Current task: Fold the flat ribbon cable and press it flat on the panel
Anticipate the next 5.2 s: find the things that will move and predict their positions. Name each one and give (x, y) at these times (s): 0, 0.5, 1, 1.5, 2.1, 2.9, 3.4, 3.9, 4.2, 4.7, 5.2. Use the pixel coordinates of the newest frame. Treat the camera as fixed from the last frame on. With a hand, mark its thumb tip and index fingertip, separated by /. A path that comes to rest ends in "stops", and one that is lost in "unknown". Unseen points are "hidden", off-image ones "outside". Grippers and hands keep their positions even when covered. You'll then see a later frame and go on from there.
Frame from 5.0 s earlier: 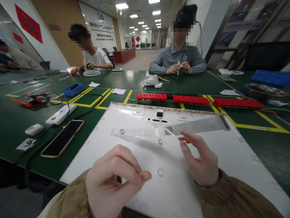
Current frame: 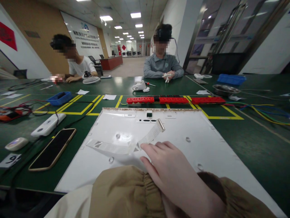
white flat ribbon cable: (130, 149) (137, 143) (168, 147) (172, 147) (165, 143) (171, 151) (181, 153) (186, 151) (186, 147) (185, 145) (183, 144)
right hand: (146, 156)/(143, 155) (156, 151)/(151, 142) (198, 159)/(222, 157) (178, 161)/(227, 143) (154, 157)/(153, 144) (148, 160)/(144, 148) (149, 160)/(146, 149) (159, 159)/(152, 150) (159, 160)/(156, 154) (157, 157)/(165, 148) (156, 159)/(162, 152)

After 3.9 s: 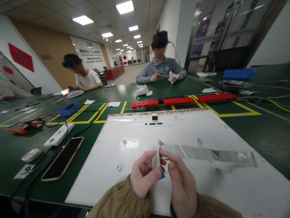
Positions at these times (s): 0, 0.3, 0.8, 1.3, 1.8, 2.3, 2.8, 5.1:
white flat ribbon cable: (199, 153) (198, 149) (197, 147) (195, 146) (196, 148) (191, 149) (175, 151) (182, 152)
left hand: (161, 171)/(161, 155) (167, 172)/(164, 154) (164, 171)/(169, 162) (167, 174)/(168, 166) (169, 176)/(171, 178) (166, 176)/(173, 163) (155, 179)/(164, 172) unknown
right hand: (170, 164)/(161, 154) (170, 165)/(165, 158) (167, 162)/(175, 151) (166, 165)/(172, 156) (168, 167)/(173, 161) (171, 166)/(171, 157) (160, 170)/(158, 157) (156, 178)/(156, 168)

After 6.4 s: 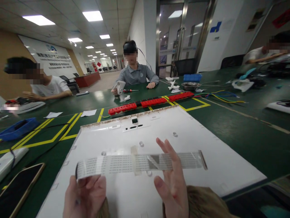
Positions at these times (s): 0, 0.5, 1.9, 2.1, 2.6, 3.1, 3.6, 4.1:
white flat ribbon cable: (131, 163) (128, 166) (119, 163) (118, 162) (118, 157) (114, 162) (114, 164) (118, 170)
left hand: (75, 174)/(82, 181) (103, 167)/(118, 152) (123, 167)/(130, 153) (124, 167)/(128, 153) (126, 168)/(130, 154) (127, 166)/(126, 153) (129, 168)/(126, 153) (132, 168)/(127, 151)
right hand: (157, 172)/(168, 144) (157, 163)/(161, 146) (141, 176)/(135, 162) (140, 177)/(136, 159) (140, 178)/(134, 156) (137, 185)/(132, 162) (139, 181)/(133, 161) (142, 176)/(140, 158)

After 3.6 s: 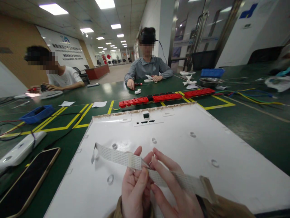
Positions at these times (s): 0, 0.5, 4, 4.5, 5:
white flat ribbon cable: (129, 160) (133, 167) (127, 186) (142, 165) (134, 173)
left hand: (145, 166)/(140, 149) (150, 168)/(141, 147) (142, 174)/(163, 167) (166, 184)/(163, 166) (130, 182)/(138, 181)
right hand: (156, 182)/(152, 160) (160, 177)/(159, 158) (154, 199)/(155, 173) (167, 181)/(168, 173) (156, 179)/(150, 171)

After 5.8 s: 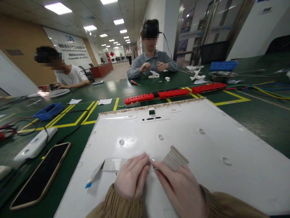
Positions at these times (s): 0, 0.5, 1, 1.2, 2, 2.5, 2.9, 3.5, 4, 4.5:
left hand: (146, 167)/(150, 157) (143, 166)/(145, 152) (142, 166)/(146, 155) (142, 166)/(147, 158) (144, 165)/(145, 154) (144, 167)/(148, 170) (146, 184)/(149, 182) (135, 164)/(140, 153) (139, 172)/(149, 153) (136, 171)/(144, 152)
right hand: (160, 170)/(153, 163) (158, 170)/(151, 160) (158, 172)/(151, 162) (158, 171)/(152, 162) (164, 176)/(156, 165) (168, 170)/(168, 148) (149, 186)/(144, 162) (148, 190)/(141, 175) (152, 189)/(146, 194) (154, 185)/(147, 159)

